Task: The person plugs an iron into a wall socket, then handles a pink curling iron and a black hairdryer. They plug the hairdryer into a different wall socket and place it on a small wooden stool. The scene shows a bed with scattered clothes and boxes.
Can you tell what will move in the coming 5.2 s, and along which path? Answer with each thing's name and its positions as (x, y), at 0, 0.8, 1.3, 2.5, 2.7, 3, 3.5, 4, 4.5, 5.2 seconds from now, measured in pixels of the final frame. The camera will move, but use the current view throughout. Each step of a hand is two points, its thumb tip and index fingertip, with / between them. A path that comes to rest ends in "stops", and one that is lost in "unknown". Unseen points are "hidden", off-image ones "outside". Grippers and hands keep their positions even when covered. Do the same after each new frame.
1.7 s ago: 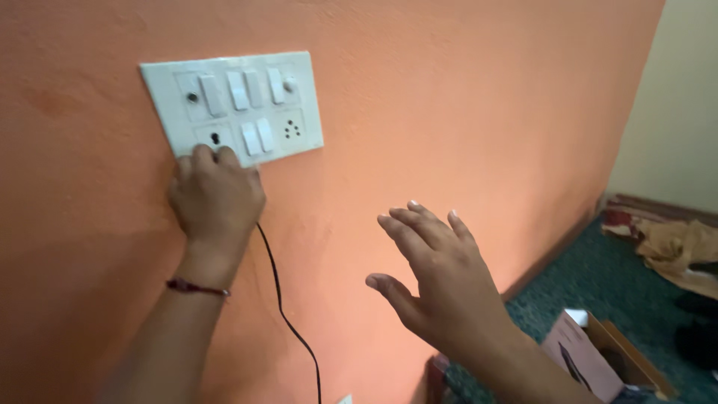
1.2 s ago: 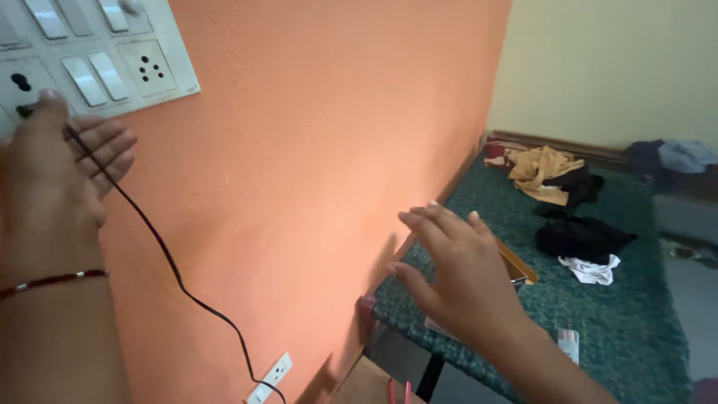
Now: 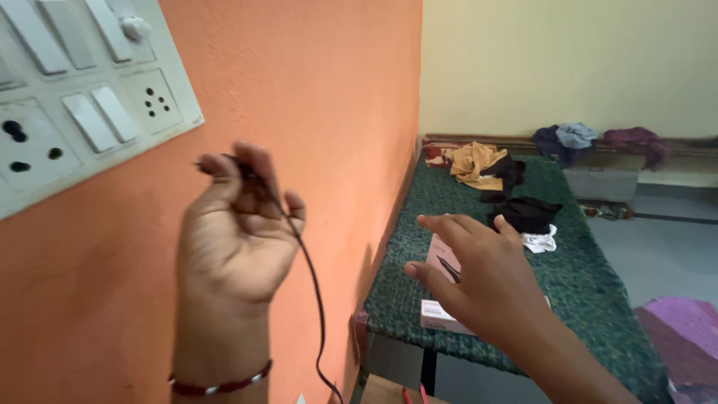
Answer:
pink curling iron with black cord: (414, 396) (414, 396) outside (399, 381) (395, 357) (399, 327) (400, 305) (426, 275) (465, 263) (480, 255)
left hand: (223, 155)/(207, 164) (380, 297)/(382, 297) (355, 366)/(355, 360) (366, 386)/(351, 371) (384, 356)/(378, 340) (386, 318)/(381, 309) (383, 286)/(391, 287) (413, 257)/(415, 275) (442, 237)/(445, 247) (464, 224)/(460, 243)
right hand: (411, 268)/(421, 217) (446, 346)/(443, 344) outside outside/(401, 396) (413, 390)/(398, 379) (428, 381)/(408, 366) (415, 359)/(413, 324) (452, 321)/(448, 278) (487, 282)/(464, 282) (492, 271)/(476, 277)

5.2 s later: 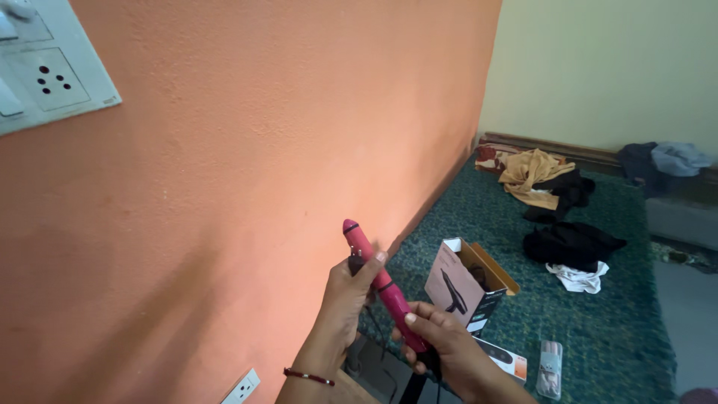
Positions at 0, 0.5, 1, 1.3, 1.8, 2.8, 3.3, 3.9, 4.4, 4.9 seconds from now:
pink curling iron with black cord: (388, 292) (399, 261) (446, 206) (409, 249) (346, 333) (421, 212) (374, 355) (389, 307) (403, 279) (388, 346)
left hand: (382, 252)/(379, 271) (375, 267)/(339, 248) (364, 345)/(357, 338) (310, 295)/(303, 293) (314, 278)/(309, 271) (328, 300)/(326, 307) (313, 262)/(298, 269) (336, 305)/(325, 306) (378, 331)/(362, 322) (358, 323)/(355, 318)
right hand: (409, 311)/(398, 312) (415, 270)/(401, 279) (444, 223)/(435, 226) (416, 269)/(417, 261) (375, 339)/(361, 318) (411, 233)/(429, 224) (397, 360)/(384, 343) (418, 318)/(418, 293) (414, 302)/(416, 285) (421, 352)/(417, 332)

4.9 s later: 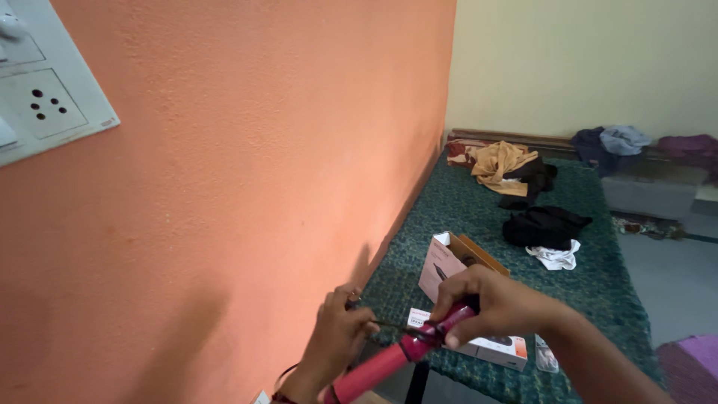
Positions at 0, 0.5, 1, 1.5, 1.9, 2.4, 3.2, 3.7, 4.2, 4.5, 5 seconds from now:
pink curling iron with black cord: (415, 345) (440, 223) (435, 255) (408, 375) (398, 259) (411, 261) (406, 322) (418, 257) (411, 336) (412, 328) (404, 237)
left hand: (375, 328)/(371, 323) (396, 347)/(388, 350) (360, 282)/(363, 293) (378, 294)/(379, 292) (398, 314)/(398, 315) (385, 307)/(380, 305) (375, 319)/(378, 313) (390, 338)/(390, 343) (359, 293)/(355, 297) (385, 295)/(391, 303) (404, 319)/(413, 316)
right hand: (449, 346)/(441, 328) (463, 245)/(468, 236) (445, 276)/(449, 259) (432, 372)/(417, 354) (423, 276)/(425, 269) (422, 279)/(431, 263) (441, 299)/(432, 297) (442, 260)/(447, 252) (438, 306)/(441, 306) (437, 290)/(436, 302) (435, 256)/(433, 251)

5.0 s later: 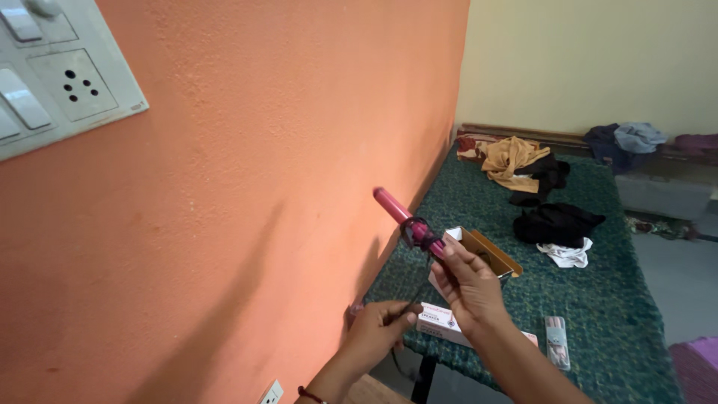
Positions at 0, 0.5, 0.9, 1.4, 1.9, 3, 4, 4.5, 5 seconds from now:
pink curling iron with black cord: (415, 230) (404, 310) (424, 326) (423, 249) (418, 323) (396, 300) (534, 320) (550, 342) (544, 329)
left hand: (416, 313)/(424, 310) (382, 290)/(378, 291) (398, 303)/(400, 306) (406, 317)/(409, 308) (362, 294)/(367, 292) (367, 286)/(390, 303) (497, 320)/(514, 341) (506, 375)/(484, 359) (512, 312)/(485, 283)
right hand: (448, 249)/(445, 244) (423, 304)/(419, 291) (456, 287)/(448, 287) (455, 259)/(458, 252) (456, 296)/(453, 290) (419, 332)/(422, 314) (532, 330)/(536, 316) (546, 351)/(557, 338) (544, 324)/(553, 316)

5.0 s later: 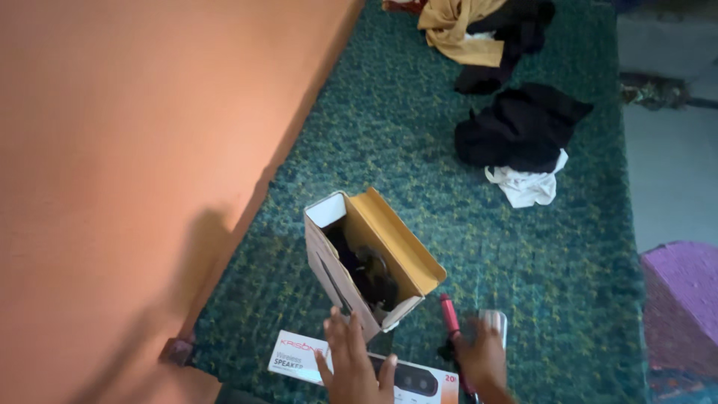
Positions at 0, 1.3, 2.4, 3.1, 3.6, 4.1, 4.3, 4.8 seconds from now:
hairdryer cardboard box: (368, 265) (364, 266) (366, 331) (405, 348) (405, 348) (405, 348) (411, 357) (399, 346)
black hairdryer: (368, 269) (354, 275) (379, 346) (383, 342) (406, 335) (417, 337) (417, 352) (411, 384)
left hand: (394, 360)/(353, 308) (385, 366)/(366, 317) (362, 322)/(349, 278) (330, 260)/(324, 259) (319, 292)/(324, 294) (319, 283)/(317, 283) (367, 312)/(360, 306) (352, 304)/(345, 293)
right hand: (456, 333)/(472, 316) (356, 273)/(370, 272) (376, 341)/(396, 328) (402, 345)/(413, 327) (431, 337)/(441, 316) (436, 334)/(441, 315) (430, 345)/(437, 326) (412, 377)/(420, 349)

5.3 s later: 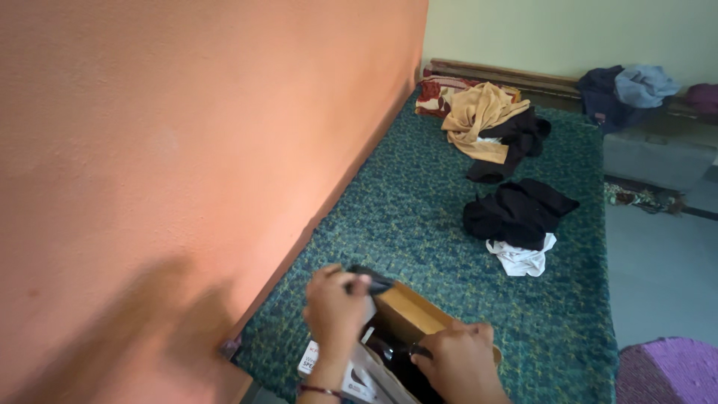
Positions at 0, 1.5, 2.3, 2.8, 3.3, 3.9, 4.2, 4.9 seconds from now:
hairdryer cardboard box: (398, 348) (428, 288) (398, 306) (405, 327) (301, 299) (400, 345) (405, 336) (421, 319)
black hairdryer: (402, 359) (498, 273) (497, 312) (503, 338) (518, 284) (558, 267) (556, 257) (523, 224)
black hairdryer nozzle: (369, 281) hidden hidden hidden hidden hidden hidden (363, 344)
left hand: (365, 284)/(359, 290) (376, 287)/(381, 294) (337, 279)/(353, 277) (326, 291)/(343, 288) (229, 283)/(256, 285) (362, 325)/(355, 336) (379, 331)/(379, 351) (395, 355)/(402, 357)
right hand: (416, 362)/(422, 348) (497, 246)/(505, 253) (500, 352)/(484, 306) (490, 348)/(480, 322) (586, 328)/(583, 315) (613, 331)/(618, 330) (610, 329)/(616, 332) (575, 333)/(541, 319)

